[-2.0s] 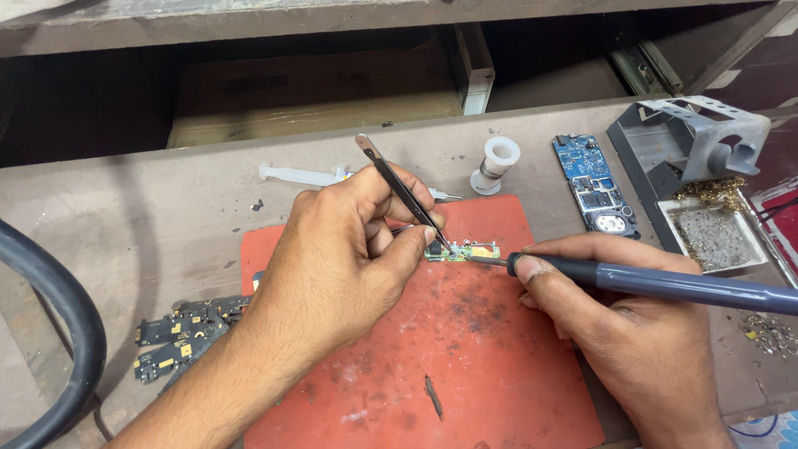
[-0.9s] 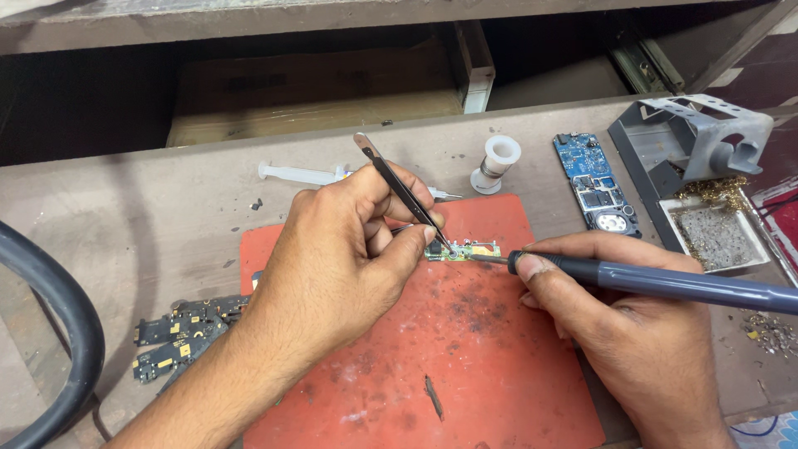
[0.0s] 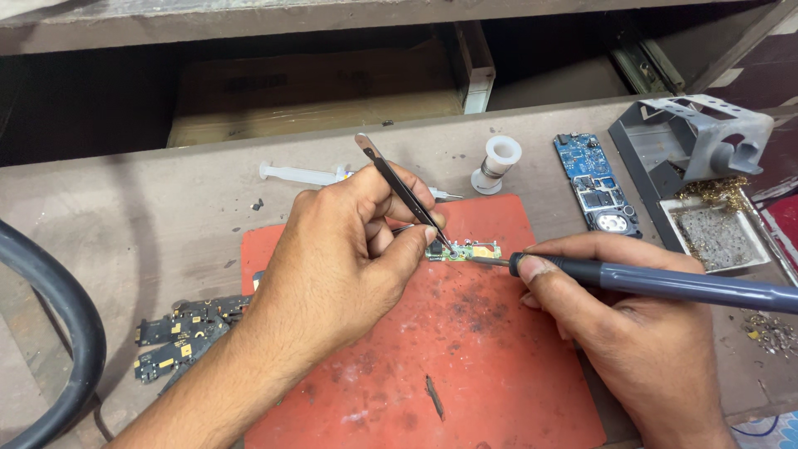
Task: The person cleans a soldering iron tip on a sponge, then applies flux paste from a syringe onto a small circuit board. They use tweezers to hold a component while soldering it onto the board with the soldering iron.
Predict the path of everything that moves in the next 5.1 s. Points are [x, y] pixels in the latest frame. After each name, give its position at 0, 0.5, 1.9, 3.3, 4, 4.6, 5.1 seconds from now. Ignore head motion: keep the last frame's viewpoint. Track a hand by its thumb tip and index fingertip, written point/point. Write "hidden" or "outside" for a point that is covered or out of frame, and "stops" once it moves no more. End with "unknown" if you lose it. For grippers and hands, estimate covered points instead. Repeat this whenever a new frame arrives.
right hand: [533, 263]/[526, 259] [530, 263]/[525, 259] [534, 260]/[526, 255] [539, 260]/[531, 249] [535, 265]/[531, 235] stops

